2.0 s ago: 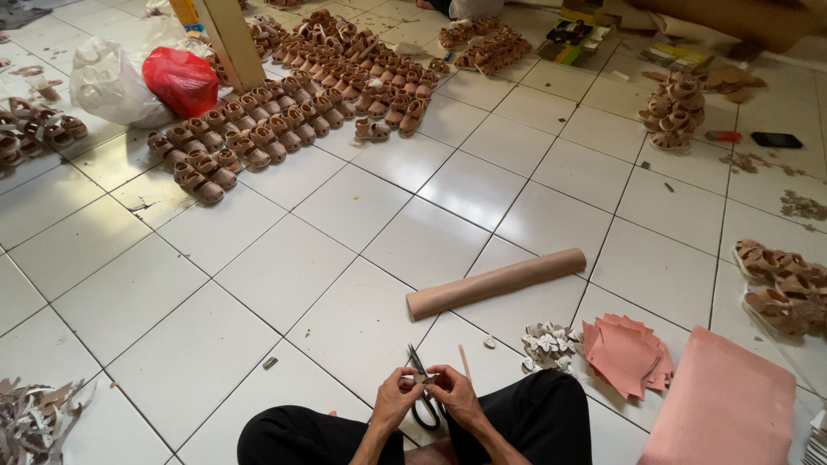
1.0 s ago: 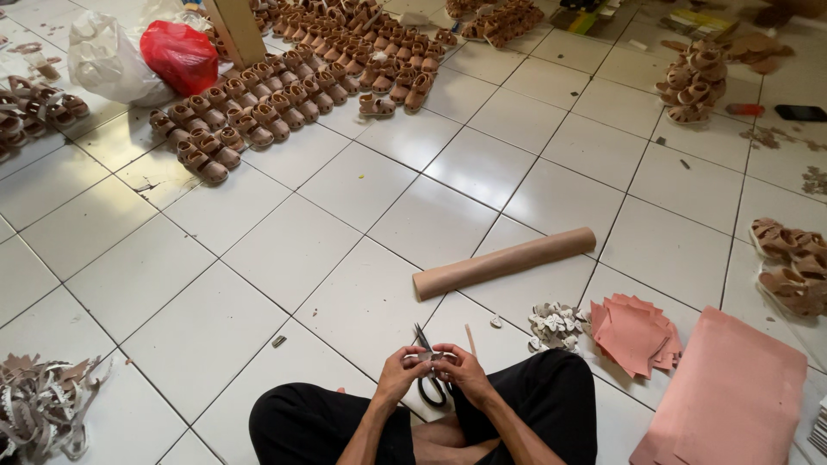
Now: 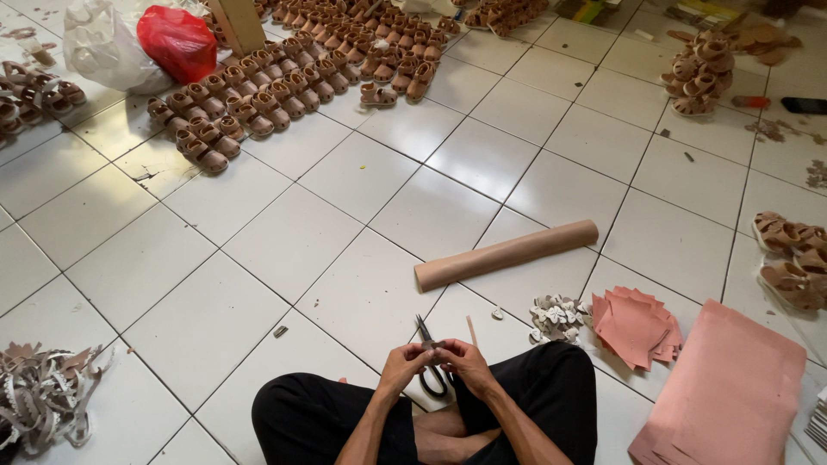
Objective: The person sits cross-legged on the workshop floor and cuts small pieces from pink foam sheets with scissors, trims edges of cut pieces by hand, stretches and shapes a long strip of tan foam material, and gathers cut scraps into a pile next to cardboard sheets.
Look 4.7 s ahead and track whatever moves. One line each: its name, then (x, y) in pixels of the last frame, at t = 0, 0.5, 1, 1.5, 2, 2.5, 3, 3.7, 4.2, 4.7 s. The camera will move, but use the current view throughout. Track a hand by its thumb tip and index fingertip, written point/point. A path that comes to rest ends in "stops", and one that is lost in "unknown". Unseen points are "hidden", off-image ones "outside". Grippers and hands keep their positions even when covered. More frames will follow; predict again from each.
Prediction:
small grey-brown cut scrap: (433, 349) (433, 348) (433, 348) (436, 349) (435, 346) (435, 347) (433, 345) (438, 348) (435, 346) (431, 323)
left hand: (430, 351)/(433, 352) (431, 351)/(432, 354) (432, 351)/(436, 353) (432, 353)/(433, 354) (435, 351)/(434, 354) (433, 352)/(433, 353) (428, 353)/(429, 343) (433, 350)/(431, 351) (433, 349)/(429, 352) (410, 323)/(414, 324)
right hand: (439, 350)/(435, 348) (438, 350)/(436, 345) (440, 349)/(438, 348) (440, 350)/(438, 348) (442, 348)/(439, 341) (439, 348)/(435, 339) (437, 348)/(438, 337) (443, 344)/(437, 338) (437, 350)/(435, 347) (437, 326)/(438, 313)

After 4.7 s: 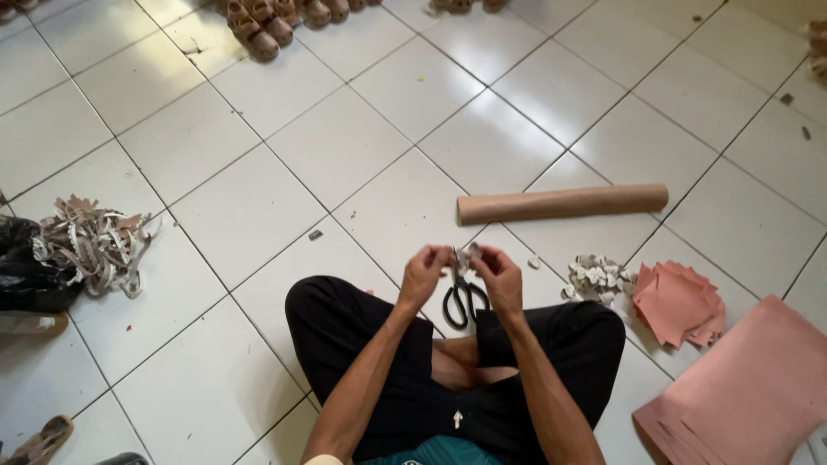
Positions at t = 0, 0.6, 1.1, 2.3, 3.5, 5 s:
tan foam sheet strip: (562, 203) (562, 203) (562, 203) (562, 203) (564, 212) (593, 301)
small grey-brown cut scrap: (465, 256) (472, 255) (464, 286) (553, 270) stops
thin pink and white strip: (503, 270) (503, 270) (503, 270) (494, 283) (552, 290) hidden
left hand: (447, 252)/(450, 254) (459, 256)/(465, 256) (453, 294)/(449, 295) (472, 313)/(468, 306) (470, 209)/(454, 222) (462, 293)/(460, 281)
right hand: (474, 260)/(476, 248) (476, 262)/(482, 245) (460, 291)/(462, 274) (485, 299)/(499, 284) (523, 293)/(527, 290) (685, 322)/(687, 307)

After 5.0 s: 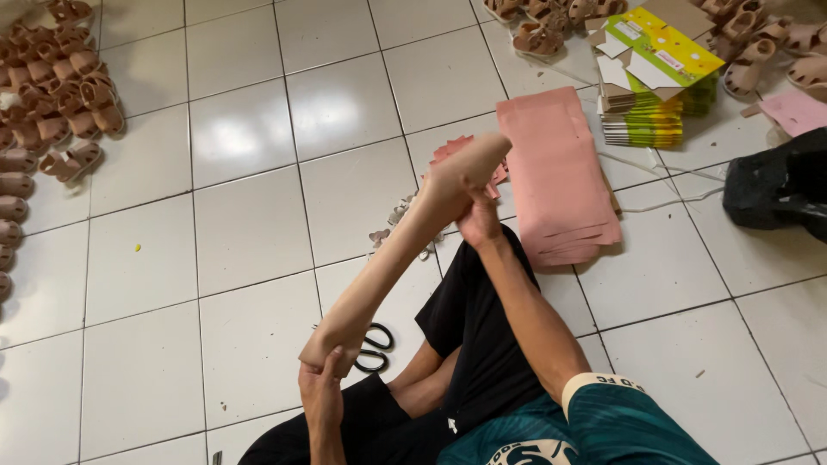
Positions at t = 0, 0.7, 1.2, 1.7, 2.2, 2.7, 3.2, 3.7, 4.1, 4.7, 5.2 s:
tan foam sheet strip: (407, 243) (472, 258) (460, 294) (440, 281) (444, 261) (474, 266) (524, 282) (510, 248) (521, 246) (525, 245) (511, 252)
left hand: (338, 349)/(331, 338) (361, 333)/(369, 327) (385, 331)/(389, 326) (374, 319)/(360, 286) (419, 306)/(412, 273) (449, 330)/(430, 327) (455, 322)/(446, 317) (397, 289)/(395, 283) (410, 299)/(411, 285) (414, 301)/(420, 295) (421, 303)/(427, 296)
right hand: (463, 185)/(457, 170) (570, 203)/(571, 186) (577, 254)/(617, 240) (430, 298)/(424, 266) (423, 273)/(423, 261) (544, 188)/(536, 175) (628, 234)/(634, 214) (595, 201)/(605, 185) (607, 199)/(614, 185) (563, 205)/(562, 189) (559, 216)/(570, 208)

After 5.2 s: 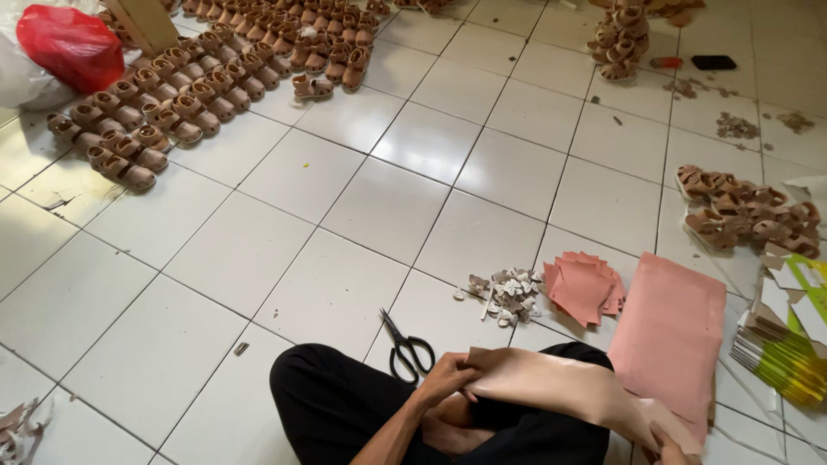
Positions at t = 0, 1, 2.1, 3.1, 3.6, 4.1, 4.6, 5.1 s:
tan foam sheet strip: (581, 391) (591, 390) (568, 388) (554, 373) (530, 364) (530, 371) (525, 369) (523, 371)
left hand: (480, 371)/(487, 370) (470, 379)/(485, 374) (487, 381)/(495, 371) (443, 353)/(450, 346) (430, 361)/(433, 347) (454, 300)/(429, 266) (458, 115)/(471, 156) (457, 122)/(469, 156)
right hand: (651, 395)/(662, 397) (522, 374)/(543, 341) (602, 389)/(578, 368) (704, 424)/(687, 383) (659, 396)/(620, 358) (648, 389)/(614, 351) (632, 381)/(606, 349) (629, 380)/(605, 349)

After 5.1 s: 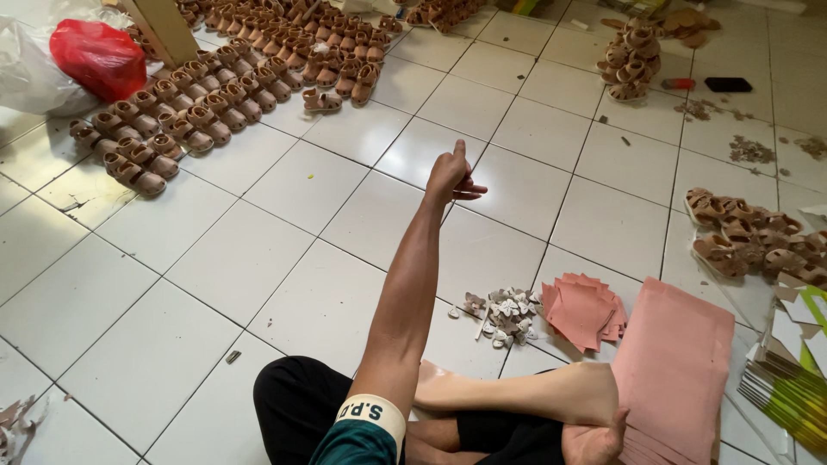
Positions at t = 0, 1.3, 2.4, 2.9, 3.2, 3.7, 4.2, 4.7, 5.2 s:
left hand: (457, 139)/(469, 173) (480, 394)/(472, 374) (463, 378)/(460, 363) (460, 375)/(459, 364) (453, 374)/(456, 359) (441, 375)/(426, 363) (438, 365)/(427, 356) (432, 363)/(434, 348) (427, 355)/(430, 337)

